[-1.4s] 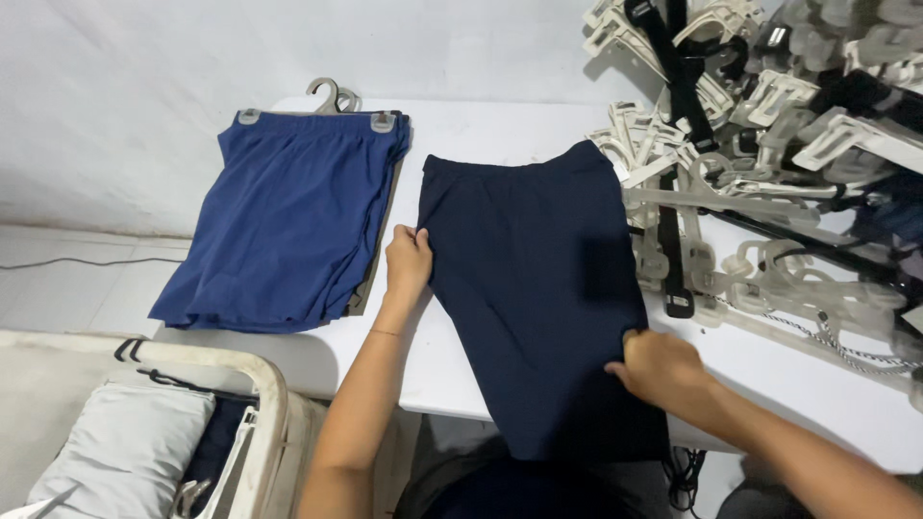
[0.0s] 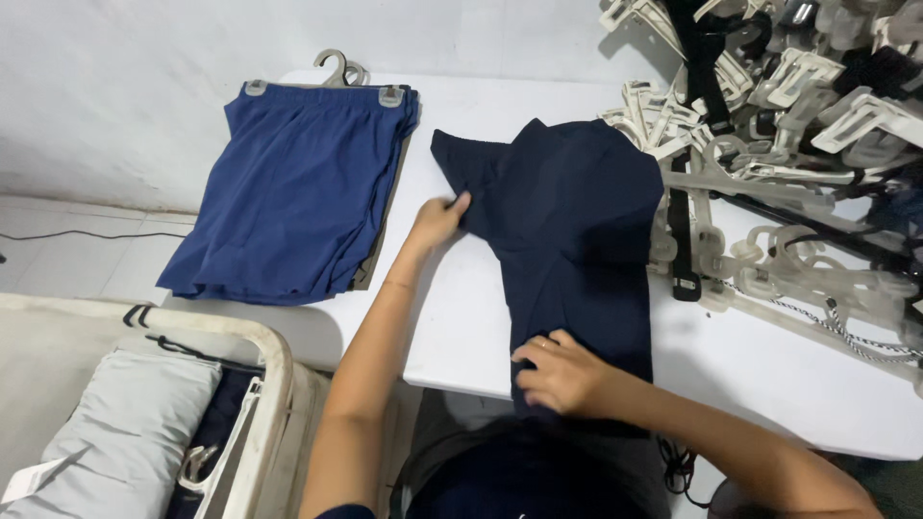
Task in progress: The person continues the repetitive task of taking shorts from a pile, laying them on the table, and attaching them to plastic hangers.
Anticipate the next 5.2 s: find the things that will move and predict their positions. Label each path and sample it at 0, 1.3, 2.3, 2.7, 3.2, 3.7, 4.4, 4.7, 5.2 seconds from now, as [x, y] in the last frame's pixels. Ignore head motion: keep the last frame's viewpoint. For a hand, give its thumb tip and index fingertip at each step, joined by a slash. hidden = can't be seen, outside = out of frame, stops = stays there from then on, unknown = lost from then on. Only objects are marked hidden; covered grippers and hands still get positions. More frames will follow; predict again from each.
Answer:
dark navy shorts: [570, 267] [565, 264] [545, 274] [544, 269] [540, 272] [539, 271] [530, 283] stops
left hand: [472, 195]/[460, 209] [471, 218]/[460, 212] [469, 290]/[443, 271] [469, 291]/[434, 246] [488, 178]/[483, 162] [454, 233]/[446, 228] [460, 253]/[432, 244] [448, 224]/[419, 213] [448, 204]/[419, 183]
right hand: [524, 401]/[525, 385] [537, 355]/[540, 357] [624, 318]/[660, 295] [620, 330]/[646, 301] [633, 196]/[670, 175] [643, 280]/[655, 263] [624, 277]/[625, 271] [607, 195]/[621, 191] [624, 143]/[641, 144]

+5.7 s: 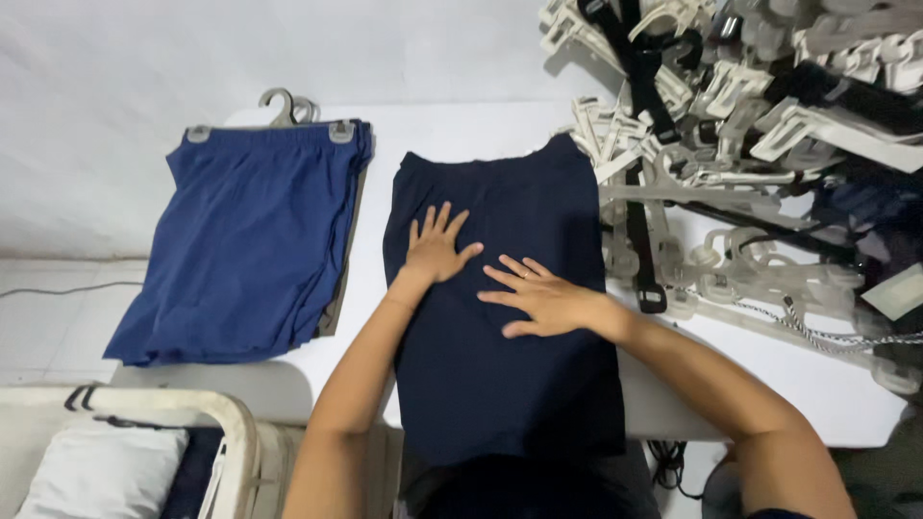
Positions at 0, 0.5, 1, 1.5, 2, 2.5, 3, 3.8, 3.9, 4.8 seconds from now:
dark navy shorts: [502, 300] [502, 299] [497, 297] [501, 298] [501, 308] [503, 333] [501, 353] stops
clear plastic clip hanger: hidden hidden hidden hidden [776, 290] [776, 290] [776, 290] [744, 289] [748, 285] [751, 278]
left hand: [481, 244]/[465, 215] [472, 243]/[463, 221] [561, 308]/[562, 266] [555, 288]/[560, 271] [410, 154]/[385, 162] [390, 242]/[396, 220] [423, 281]/[407, 273] [659, 311]/[662, 296] [666, 282]/[671, 269] [649, 241]/[642, 224]
right hand: [505, 336]/[486, 300] [518, 436]/[504, 418] [595, 409]/[617, 411] [579, 387]/[589, 361] [560, 155]/[586, 140] [609, 247]/[597, 252] [614, 279]/[621, 262] [792, 286]/[778, 265] [764, 291]/[757, 267] [839, 276]/[833, 264]

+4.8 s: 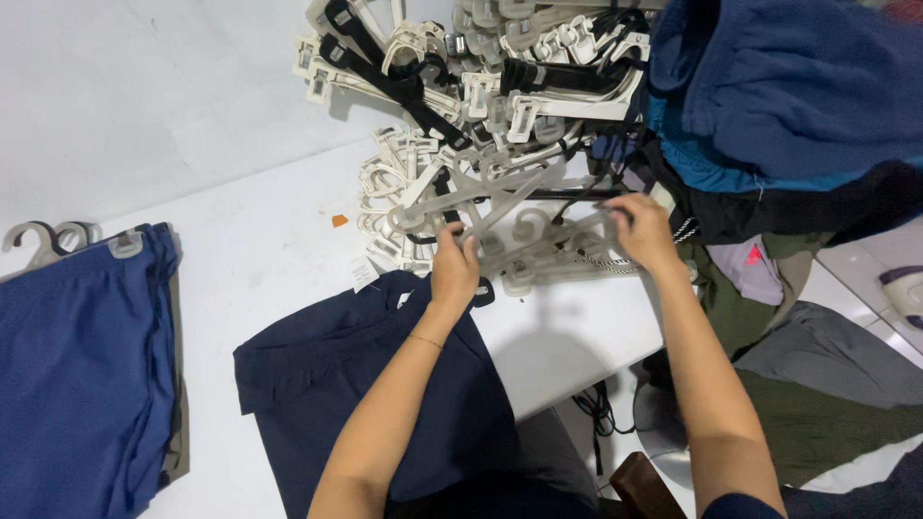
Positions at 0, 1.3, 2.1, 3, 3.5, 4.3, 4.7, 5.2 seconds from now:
clear plastic clip hanger: [545, 242] [497, 213] [384, 286] [381, 290] [371, 291] [335, 307] [316, 320] [316, 339]
left hand: [468, 240]/[458, 227] [445, 228]/[434, 212] [312, 317]/[295, 289] [322, 323]/[305, 301] [300, 313]/[293, 300] [259, 372]/[249, 357] [246, 368]/[225, 360] [244, 365]/[222, 355]
right hand: [615, 213]/[607, 206] [549, 203]/[553, 188] [305, 315]/[314, 298] [307, 304]/[326, 306] [313, 319]/[307, 297] [262, 351]/[268, 333] [245, 370]/[251, 359] [237, 374]/[252, 359]

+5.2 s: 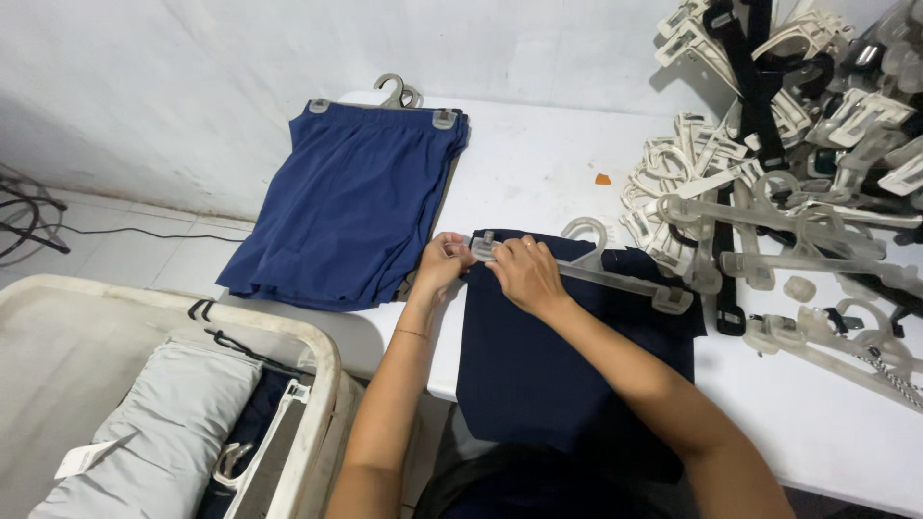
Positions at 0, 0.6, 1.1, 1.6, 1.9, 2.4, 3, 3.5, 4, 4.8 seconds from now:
clear plastic clip hanger: [583, 272] [585, 275] [585, 278] [585, 276] [586, 275] [586, 266] [578, 254] [582, 257] [582, 252] [582, 249]
left hand: [474, 259]/[463, 242] [478, 249]/[461, 239] [493, 258]/[484, 244] [486, 257]/[480, 244] [486, 260]/[480, 248] [508, 243]/[500, 219] [654, 255]/[656, 237] [662, 262]/[667, 247] [659, 248]/[650, 235] [661, 246]/[660, 248]
right hand: [487, 262]/[500, 258] [497, 251]/[507, 249] [495, 261]/[497, 234] [491, 270]/[491, 236] [492, 271]/[490, 243] [675, 309]/[673, 276] [680, 251]/[674, 231] [681, 247]/[684, 253] [670, 300]/[691, 270] [678, 260]/[694, 250]

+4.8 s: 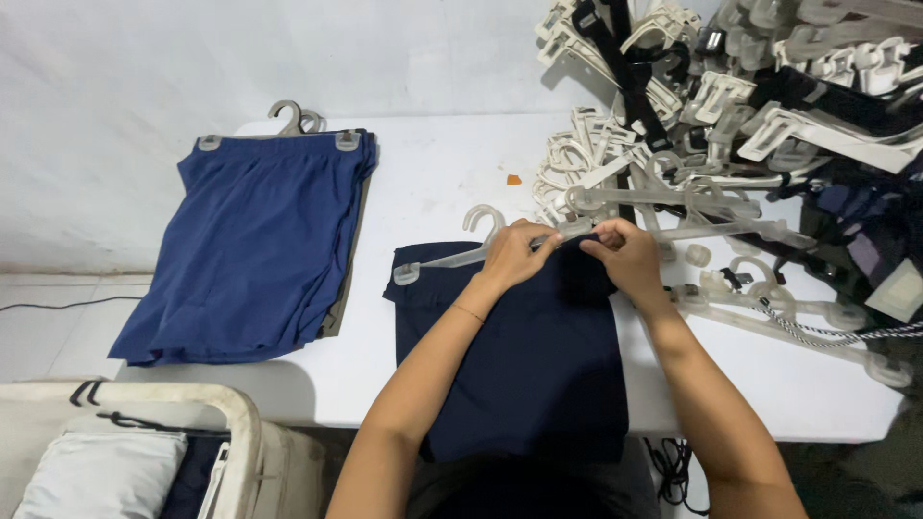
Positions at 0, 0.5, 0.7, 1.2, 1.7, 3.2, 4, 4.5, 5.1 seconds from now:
left hand: [560, 237]/[560, 239] [577, 261]/[568, 242] [576, 256]/[559, 248] [567, 247]/[554, 247] [569, 250]/[550, 248] [552, 240]/[558, 239] [561, 251]/[560, 230] [568, 257]/[553, 226] [565, 259]/[554, 232]
right hand: [582, 246]/[594, 235] [593, 241]/[604, 232] [588, 239]/[602, 230] [604, 236]/[610, 226] [597, 249]/[605, 241] [585, 243]/[591, 222] [580, 256]/[587, 227] [601, 244]/[604, 253] [595, 249]/[600, 244]

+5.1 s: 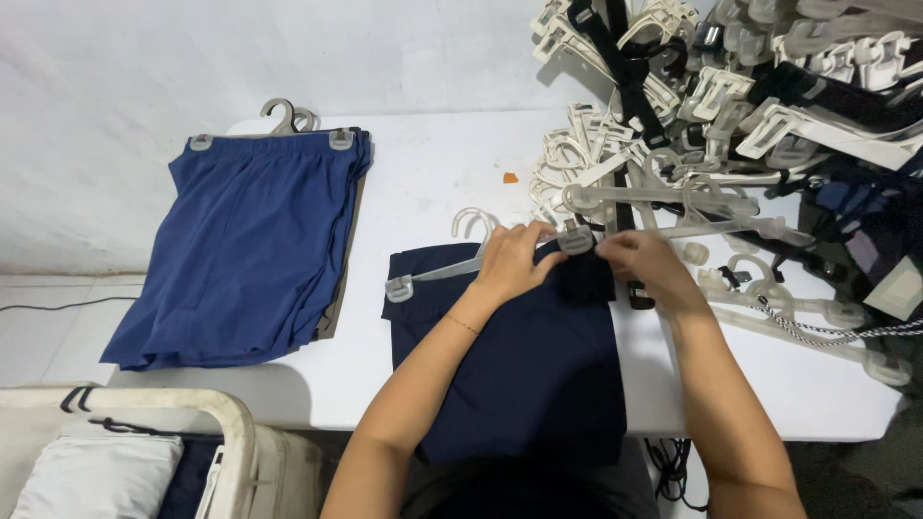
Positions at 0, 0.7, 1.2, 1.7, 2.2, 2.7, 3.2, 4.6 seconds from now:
left hand: [563, 258]/[553, 231] [552, 240]/[557, 231] [571, 251]/[562, 229] [571, 259]/[560, 246] [537, 250]/[523, 233] [503, 295]/[484, 266] [465, 301]/[455, 276] [466, 294]/[469, 285]
right hand: [594, 248]/[599, 243] [587, 237]/[591, 247] [583, 249]/[605, 232] [571, 271]/[576, 239] [565, 256]/[570, 225] [569, 260]/[572, 235] [552, 280]/[536, 260] [520, 292]/[527, 274]

